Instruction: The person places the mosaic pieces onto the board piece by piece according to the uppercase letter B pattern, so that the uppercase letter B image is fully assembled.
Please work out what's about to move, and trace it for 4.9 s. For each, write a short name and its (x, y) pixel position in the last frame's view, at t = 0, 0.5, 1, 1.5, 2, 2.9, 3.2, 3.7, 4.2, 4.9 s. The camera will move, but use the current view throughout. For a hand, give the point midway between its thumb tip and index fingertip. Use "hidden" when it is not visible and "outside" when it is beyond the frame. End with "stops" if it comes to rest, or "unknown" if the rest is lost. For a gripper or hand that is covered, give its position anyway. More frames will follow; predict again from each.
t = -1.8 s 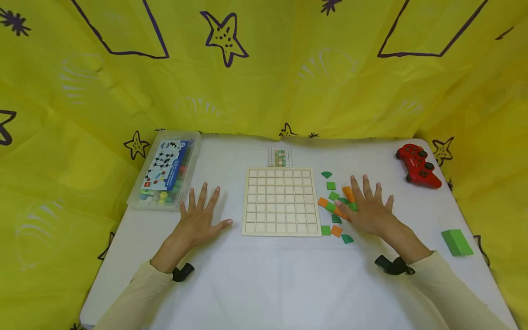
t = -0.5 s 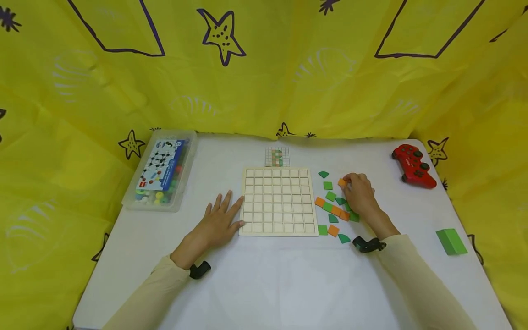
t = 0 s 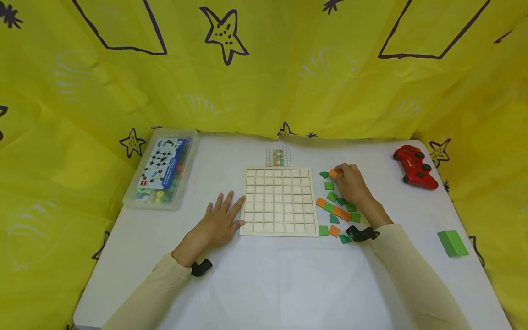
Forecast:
orange square tile: (333, 173) (299, 174) (273, 178) (268, 181) stops
light green square tile: (329, 186) (329, 186) (329, 186) (329, 186) (329, 186) (329, 184) (323, 182) (320, 183) (304, 177) (277, 181)
right hand: (338, 173) (303, 174) (277, 178) (271, 183) (272, 183) (335, 188) (329, 183) (326, 183) (307, 178) (282, 182)

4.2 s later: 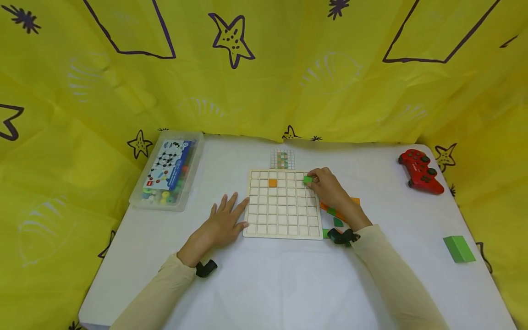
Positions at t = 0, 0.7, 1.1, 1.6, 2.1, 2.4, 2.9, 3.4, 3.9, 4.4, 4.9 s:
light green square tile: (308, 180) (281, 183) stops
dark green quarter-circle tile: (328, 177) (328, 177) (328, 177) (328, 176) (328, 176) (327, 179) (326, 179) (326, 179) (313, 177) (294, 184) (290, 184)
right hand: (311, 180) (286, 185) (285, 185) (312, 174) (329, 175) (330, 179) (331, 179) (330, 179) (317, 177) (296, 183) (293, 184)

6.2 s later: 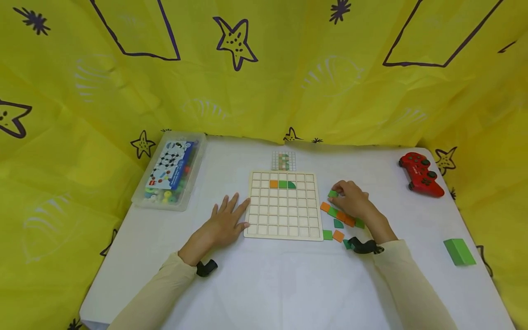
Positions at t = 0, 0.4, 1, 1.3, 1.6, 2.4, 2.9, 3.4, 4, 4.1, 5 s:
light green square tile: (333, 194) (333, 192) (326, 186) (312, 183) (289, 189) (273, 193) stops
orange square tile: (356, 203) (356, 203) (356, 203) (356, 203) (356, 203) (356, 203) (356, 203) (353, 202) (349, 200) (348, 198) (337, 188)
right hand: (336, 194) (336, 193) (330, 186) (315, 183) (294, 189) (276, 194) (289, 191) (350, 195) (354, 200) (353, 198) (342, 188)

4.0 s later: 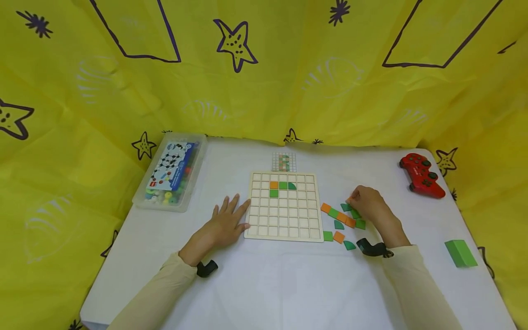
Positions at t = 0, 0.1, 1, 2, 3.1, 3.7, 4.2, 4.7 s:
orange square tile: (350, 201) (349, 199) (338, 188) (292, 194) stops
orange square tile: (326, 208) (326, 208) (326, 208) (326, 208) (326, 208) (324, 205) (324, 202) (322, 192)
right hand: (355, 201) (353, 199) (342, 189) (296, 196) (339, 204) (330, 207) (327, 202) (324, 193)

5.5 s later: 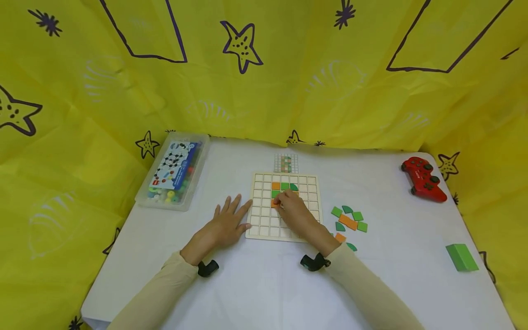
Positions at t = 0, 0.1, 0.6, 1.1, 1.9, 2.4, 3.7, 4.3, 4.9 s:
light green square tile: (337, 212) (337, 212) (337, 212) (334, 209) (331, 205) (330, 195) (284, 203) stops
right hand: (278, 207) (278, 207) (279, 207) (314, 207) (335, 206) (334, 196) (288, 206) (326, 196) (347, 201)

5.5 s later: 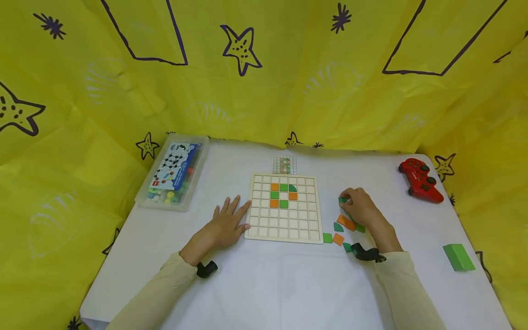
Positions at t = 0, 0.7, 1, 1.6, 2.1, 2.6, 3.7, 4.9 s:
dark green quarter-circle tile: (342, 200) (301, 201) (294, 204) (292, 204) (292, 204) (292, 204) (292, 204) hidden
light green square tile: (361, 228) (361, 228) (361, 228) (361, 228) (360, 227) (360, 227) (319, 212) (274, 212)
right hand: (344, 201) (304, 203) (297, 206) (298, 205) (343, 207) (366, 228) (323, 212) (279, 216)

